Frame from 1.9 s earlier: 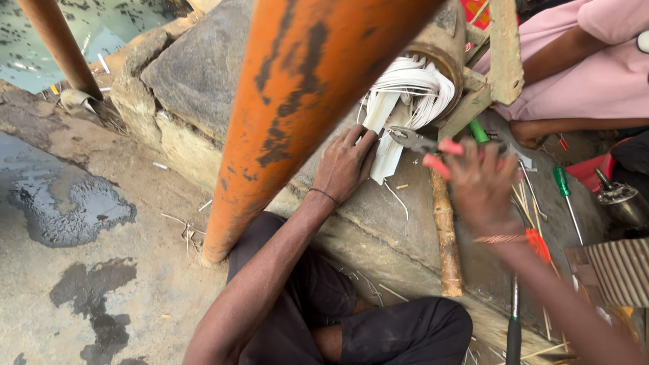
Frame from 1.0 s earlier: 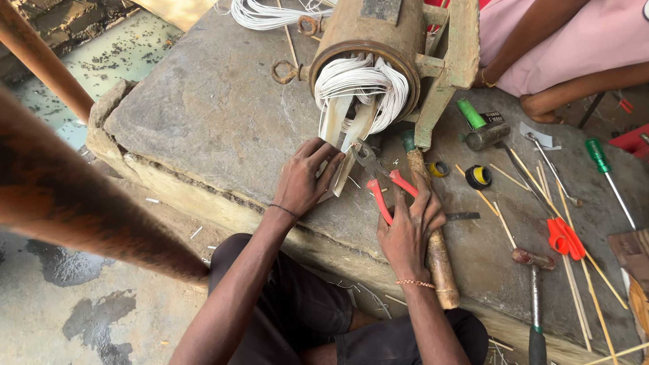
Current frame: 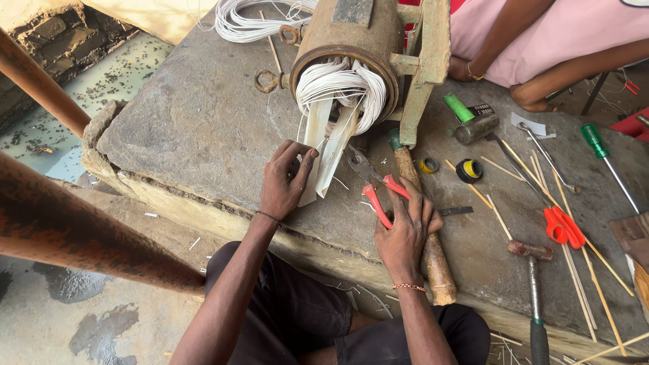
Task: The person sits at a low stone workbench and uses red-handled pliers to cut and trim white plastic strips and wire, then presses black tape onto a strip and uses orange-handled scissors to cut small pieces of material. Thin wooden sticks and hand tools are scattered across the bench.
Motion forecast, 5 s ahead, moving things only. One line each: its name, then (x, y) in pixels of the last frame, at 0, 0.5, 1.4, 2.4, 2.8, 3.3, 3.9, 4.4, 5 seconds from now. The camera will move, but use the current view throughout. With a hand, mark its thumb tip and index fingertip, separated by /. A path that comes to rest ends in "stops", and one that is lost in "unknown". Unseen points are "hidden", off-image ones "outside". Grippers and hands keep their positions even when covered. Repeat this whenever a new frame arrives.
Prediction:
red-handled pliers: (377, 186) (375, 185) (402, 206) (396, 204) (337, 198) (378, 161) (384, 142) (382, 152) (380, 154)
left hand: (313, 154)/(313, 156) (306, 157)/(308, 157) (305, 154)/(306, 157) (317, 159)/(312, 161) (316, 161)/(313, 160) (321, 162)/(318, 161) (325, 160)/(322, 161) (325, 162)/(322, 162) (315, 157)/(314, 154)
right hand: (380, 221)/(388, 189) (377, 220)/(391, 181) (394, 217)/(400, 202) (383, 245)/(387, 204) (353, 234)/(333, 198) (410, 194)/(398, 177) (430, 156)/(406, 139) (428, 184)/(421, 150) (405, 198)/(374, 168)

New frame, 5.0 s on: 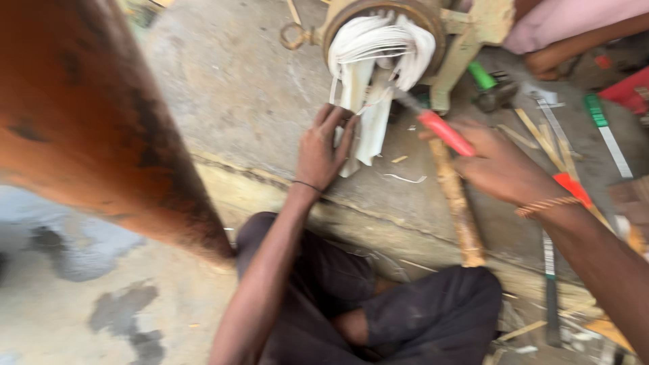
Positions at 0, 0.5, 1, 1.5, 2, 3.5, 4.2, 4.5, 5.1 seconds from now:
red-handled pliers: (430, 119) (419, 137) (413, 120) (409, 112) (414, 119) (410, 101) (415, 109) (414, 130) (423, 168)
thin white wire lead: (361, 111) (359, 114) (362, 115) (362, 117) (363, 118) (363, 117) (359, 116) (358, 116) (343, 114)
left hand: (355, 122)/(352, 118) (352, 124)/(350, 121) (358, 126)/(353, 120) (360, 130)/(357, 119) (362, 130)/(358, 120) (359, 128)/(353, 123) (354, 132)/(355, 122) (350, 126)/(346, 126) (335, 127)/(330, 126)
right hand: (455, 165)/(422, 134) (444, 172)/(409, 153) (444, 136)/(424, 138) (445, 120)/(428, 126) (453, 142)/(440, 136) (459, 112)/(420, 80) (427, 132)/(409, 97) (431, 150)/(439, 120) (414, 195)/(424, 169)

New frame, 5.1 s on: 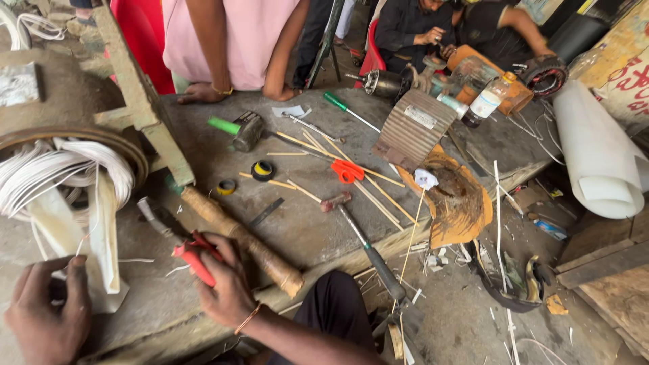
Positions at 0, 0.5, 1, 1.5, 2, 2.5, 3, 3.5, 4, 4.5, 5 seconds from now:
red-handled pliers: (187, 246) (179, 258) (128, 295) (125, 288) (111, 290) (127, 286) (163, 310) (132, 281) (124, 281) (122, 283) (134, 286)
thin white wire lead: (80, 246) (84, 246) (89, 246) (89, 246) (88, 247) (90, 249) (83, 244) (94, 244) (94, 244) (96, 245) (85, 246)
left hand: (76, 266)/(73, 266) (86, 270)/(80, 258) (83, 264)/(82, 254) (90, 266)/(83, 251) (84, 264)/(85, 252) (81, 263)/(85, 253) (77, 260)/(78, 252) (89, 262)/(87, 252) (93, 264)/(89, 253) (94, 263)/(92, 253) (83, 261)/(80, 253)
right hand: (200, 273)/(184, 249) (185, 278)/(179, 261) (119, 337)/(121, 302) (108, 331)/(129, 288) (103, 332)/(116, 291) (129, 337)/(120, 329) (175, 364)/(159, 312) (135, 337)/(131, 280) (129, 329)/(129, 278) (131, 330)/(137, 284) (144, 337)/(126, 298)

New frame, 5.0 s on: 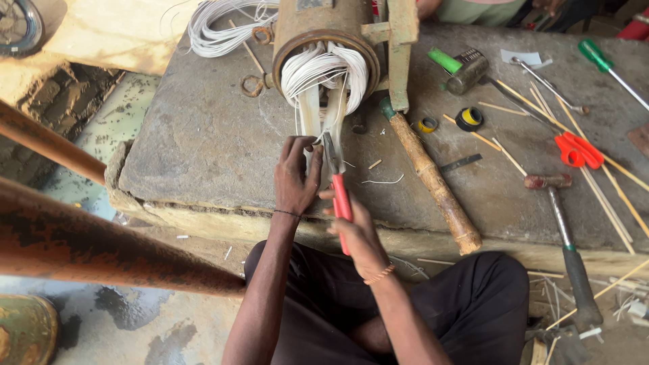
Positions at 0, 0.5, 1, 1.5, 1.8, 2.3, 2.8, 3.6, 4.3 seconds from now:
red-handled pliers: (338, 182) (329, 181) (332, 191) (361, 145) (346, 167) (335, 154) (327, 141) (348, 148) (335, 147)
thin white wire lead: (319, 138) (312, 129) (309, 131) (322, 116) (320, 118) (317, 101) (313, 88) (333, 121) (320, 93)
left hand: (316, 149)/(315, 142) (306, 139)/(307, 135) (306, 138)/(309, 137) (320, 133)/(320, 121) (313, 122)/(311, 120) (304, 103)/(312, 107) (303, 87)/(309, 94) (334, 127)/(330, 127) (308, 97)/(311, 96)
right hand: (334, 223)/(329, 189) (337, 215)/(333, 173) (348, 226)/(337, 187) (380, 189)/(372, 138) (371, 204)/(352, 166) (352, 192)/(342, 156) (344, 179)/(336, 140) (402, 174)/(394, 166) (359, 187)/(350, 144)

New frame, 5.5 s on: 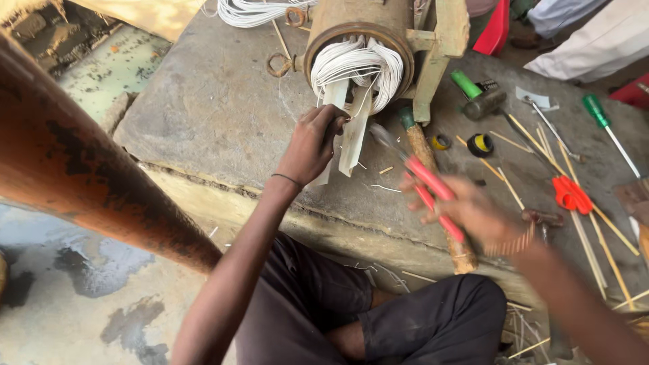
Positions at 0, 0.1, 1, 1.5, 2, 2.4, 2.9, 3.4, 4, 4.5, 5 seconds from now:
red-handled pliers: (416, 172) (434, 185) (499, 202) stops
black tape roll: (480, 146) (480, 146) (480, 146) (480, 146) (485, 148) (472, 149) (469, 147) (471, 148) (467, 232) (429, 269) (421, 271)
small yellow tape roll: (483, 143) (483, 143) (483, 143) (483, 143) (490, 148) (474, 146) (483, 152) (492, 154) (502, 157) stops
left hand: (340, 121)/(341, 120) (340, 118)/(340, 120) (341, 116)/(335, 114) (357, 263)/(364, 249) (476, 361)/outside outside (423, 325)/(439, 322) (379, 296)/(399, 289) (404, 269)/(410, 235) (433, 293)/(439, 246) (406, 284)/(410, 265)
right hand: (433, 213)/(411, 176) (441, 223)/(426, 190) (481, 219)/(491, 205) (492, 183)/(509, 167) (479, 149)/(497, 141) (471, 149)/(480, 134) (471, 150)/(495, 139) (464, 154)/(476, 150) (470, 256)/(466, 239) (433, 277)/(418, 261) (413, 292)/(417, 275)

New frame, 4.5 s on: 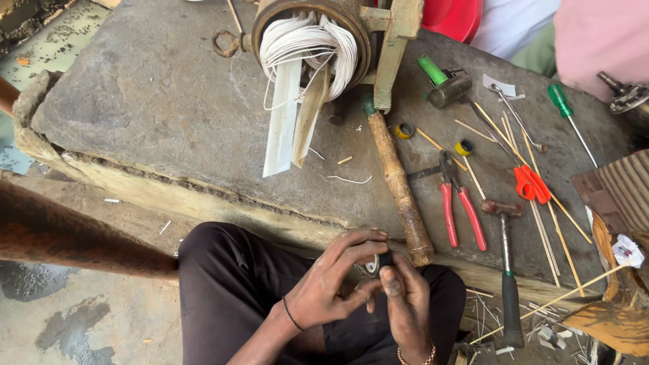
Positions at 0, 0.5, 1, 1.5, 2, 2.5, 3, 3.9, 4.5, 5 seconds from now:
black tape roll: (378, 264) (370, 266) (362, 277) (372, 282) (370, 286) (371, 213) (316, 123) (295, 118) (296, 123) (285, 84)
thin white wire lead: (288, 101) (288, 101) (288, 101) (288, 101) (288, 101) (288, 101) (295, 113) (283, 106) (288, 107) (282, 107)
left hand: (378, 289)/(384, 242) (351, 280)/(356, 261) (351, 278)/(343, 266) (360, 289)/(360, 269) (359, 286)/(353, 273) (295, 115)/(280, 87) (282, 123)/(286, 113) (275, 114)/(274, 100) (277, 115)/(275, 106) (281, 116)/(272, 104)
right hand: (383, 272)/(371, 254) (364, 287)/(369, 269) (361, 296)/(363, 279) (372, 301)/(372, 284) (369, 307)/(371, 290) (363, 242)/(354, 222) (321, 135)/(312, 129) (298, 136)/(293, 126) (301, 144)/(296, 132) (281, 93)/(292, 81)

